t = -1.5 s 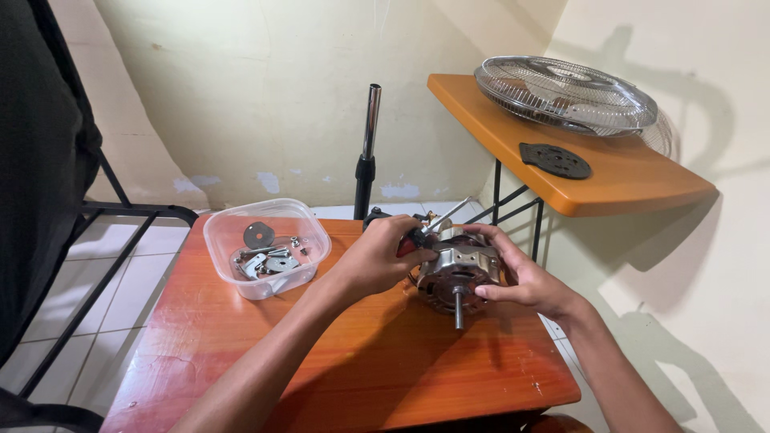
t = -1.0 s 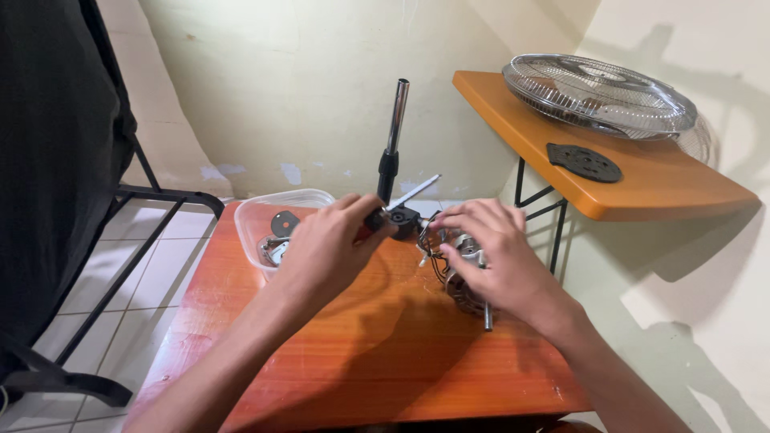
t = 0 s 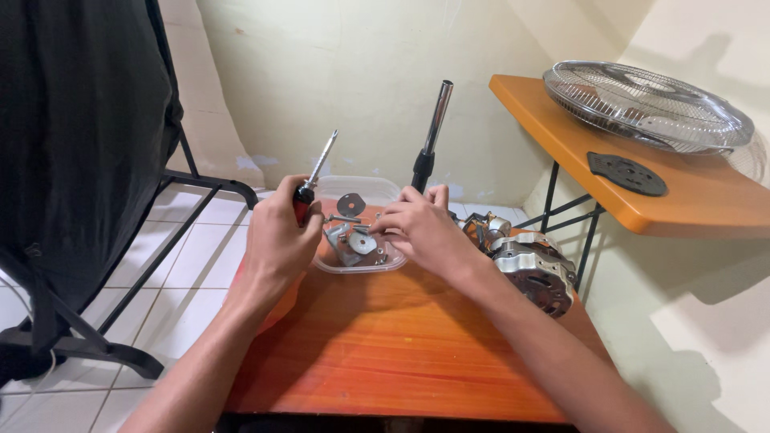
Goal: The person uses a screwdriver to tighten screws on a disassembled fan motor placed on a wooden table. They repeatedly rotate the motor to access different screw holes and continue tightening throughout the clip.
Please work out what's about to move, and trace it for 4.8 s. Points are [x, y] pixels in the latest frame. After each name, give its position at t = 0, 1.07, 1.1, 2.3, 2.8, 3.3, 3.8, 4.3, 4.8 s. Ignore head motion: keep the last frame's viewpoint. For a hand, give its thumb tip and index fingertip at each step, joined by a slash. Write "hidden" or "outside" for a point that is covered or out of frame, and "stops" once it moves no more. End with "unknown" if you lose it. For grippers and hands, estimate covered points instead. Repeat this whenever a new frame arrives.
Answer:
red and black handled screwdriver: [309, 185] [318, 189] [318, 189] [316, 191] [306, 195] [401, 187] [488, 211] [486, 215] [485, 255]
metal fan motor: [531, 274] [531, 274] [531, 274] [531, 274] [531, 274] [531, 274] [531, 274] [531, 274] [542, 287]
small metal screw: hidden hidden hidden hidden [379, 233] [454, 220] [510, 207] [502, 220] hidden
left hand: [316, 205]/[308, 185] [328, 210]/[318, 183] [328, 211]/[318, 184] [325, 209]/[317, 184] [314, 208]/[305, 196] [422, 204]/[404, 203] [510, 229]/[488, 220] [501, 234]/[490, 219] [500, 275]/[494, 245]
right hand: [382, 244]/[375, 233] [379, 250]/[376, 236] [378, 249]/[377, 236] [396, 238]/[397, 228] [379, 242]/[383, 233] [458, 226]/[448, 221] [515, 213]/[504, 205] [517, 220]/[508, 215] [524, 234]/[518, 216]

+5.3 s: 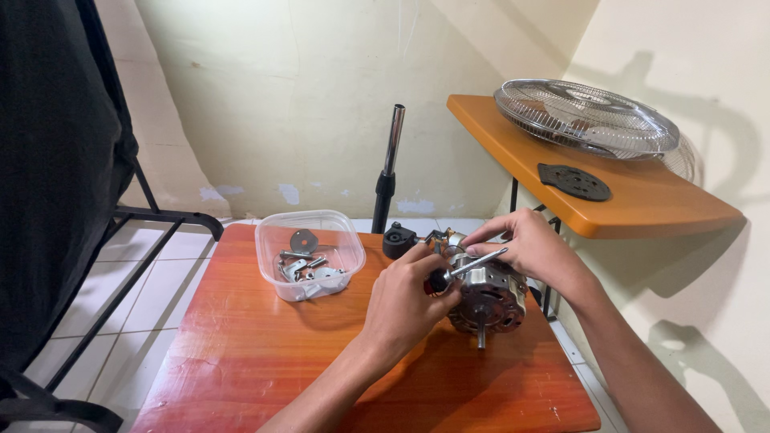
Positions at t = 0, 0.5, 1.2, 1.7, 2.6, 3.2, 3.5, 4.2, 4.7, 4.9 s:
red and black handled screwdriver: [449, 275] [449, 267] [448, 262] [450, 261] [453, 261] [450, 260] [452, 258] [434, 284] [439, 286] [444, 290]
left hand: [458, 287]/[448, 275] [462, 280]/[448, 264] [467, 276]/[454, 255] [468, 275]/[456, 257] [468, 272]/[459, 253] [471, 271]/[459, 258] [470, 268]/[457, 256] [433, 295]/[445, 275] [441, 298]/[450, 277] [433, 308]/[448, 280]
right hand: [472, 252]/[467, 242] [477, 254]/[461, 246] [479, 260]/[466, 251] [479, 268]/[462, 242] [482, 271]/[472, 256] [481, 276]/[477, 255] [481, 301]/[487, 260] [477, 288]/[500, 260] stops

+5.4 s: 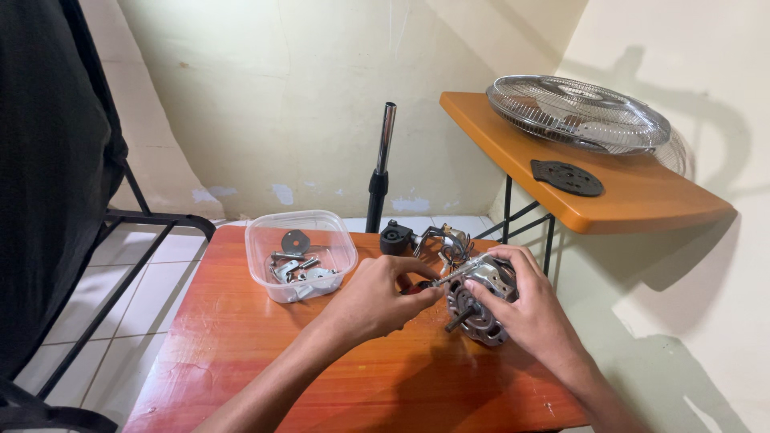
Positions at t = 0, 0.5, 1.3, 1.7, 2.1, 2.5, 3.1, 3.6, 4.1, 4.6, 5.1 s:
left hand: [435, 294]/[432, 277] [426, 288]/[424, 271] [433, 294]/[422, 254] [427, 284]/[418, 263] [433, 289]/[413, 277] [431, 287]/[416, 280] [429, 278]/[418, 275] [426, 280]/[413, 273] [430, 282]/[416, 263] stops

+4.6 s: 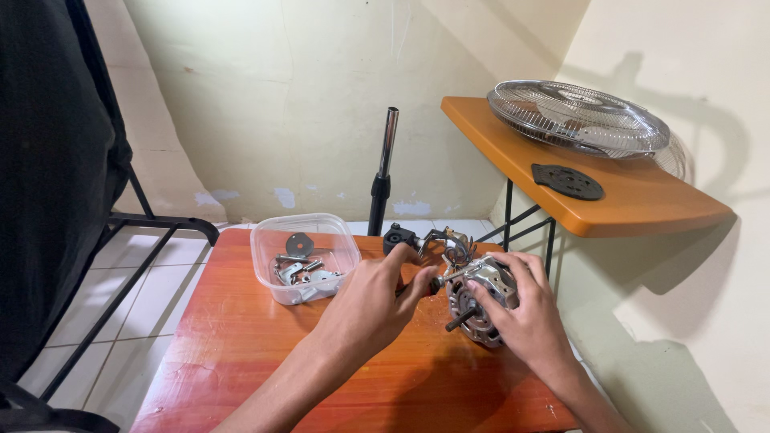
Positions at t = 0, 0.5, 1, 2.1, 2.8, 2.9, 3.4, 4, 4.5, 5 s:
left hand: [431, 281]/[421, 268] [431, 284]/[416, 268] [438, 297]/[424, 258] [426, 295]/[441, 271] [437, 298]/[429, 268] [431, 296]/[421, 269] [433, 304]/[430, 266] [437, 296]/[433, 277] [420, 309]/[431, 273] [442, 290]/[447, 283]

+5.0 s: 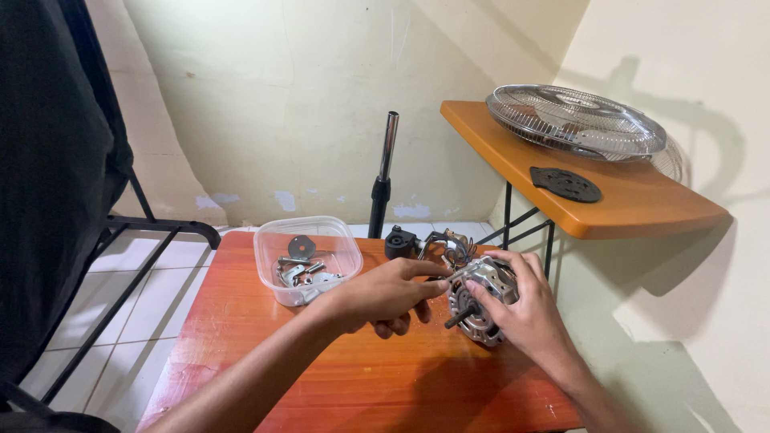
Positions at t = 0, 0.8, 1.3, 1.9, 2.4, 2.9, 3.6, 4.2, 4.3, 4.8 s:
red and black handled screwdriver: [445, 283] [434, 292] [448, 294] [446, 285] [449, 286] [443, 290] [441, 288] [431, 294] [436, 293] [438, 291]
left hand: [442, 289]/[448, 282] [446, 282]/[463, 278] [446, 302]/[460, 276] [442, 296]/[429, 307] [445, 290]/[453, 284] [447, 298]/[455, 283] [443, 295]/[422, 302] [438, 285]/[424, 308] [441, 287]/[428, 308] [447, 300]/[425, 318]
right hand: [472, 287]/[489, 259] [474, 286]/[490, 258] [476, 289]/[488, 259] [469, 293]/[490, 252] [471, 289]/[483, 257] [471, 287]/[483, 254] [476, 319]/[494, 247] [492, 290]/[478, 259] [476, 327]/[476, 258] [476, 306]/[481, 257]

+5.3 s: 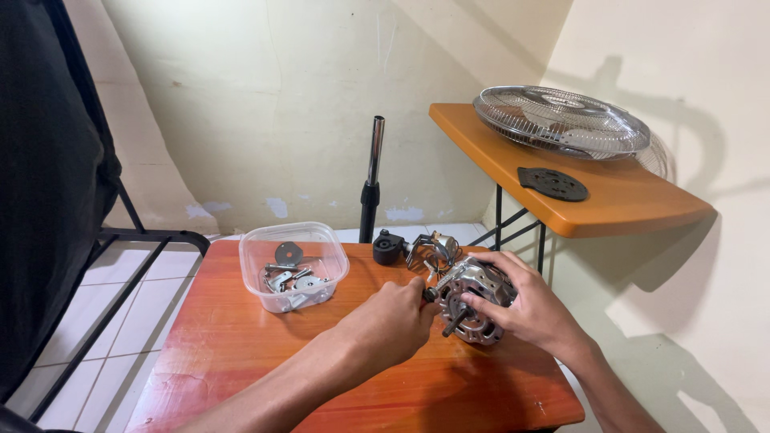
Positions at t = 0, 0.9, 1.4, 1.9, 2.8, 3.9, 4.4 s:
left hand: [438, 305]/[414, 310] [427, 292]/[420, 298] [427, 300]/[434, 282] [427, 303]/[432, 278] [416, 317]/[435, 273] [422, 299]/[432, 278] [415, 298]/[427, 269]
right hand: [466, 300]/[471, 256] [463, 302]/[476, 261] [465, 297]/[471, 256] [466, 300]/[472, 260] [470, 298]/[478, 260] [497, 258]/[466, 253] [465, 295]/[463, 255]

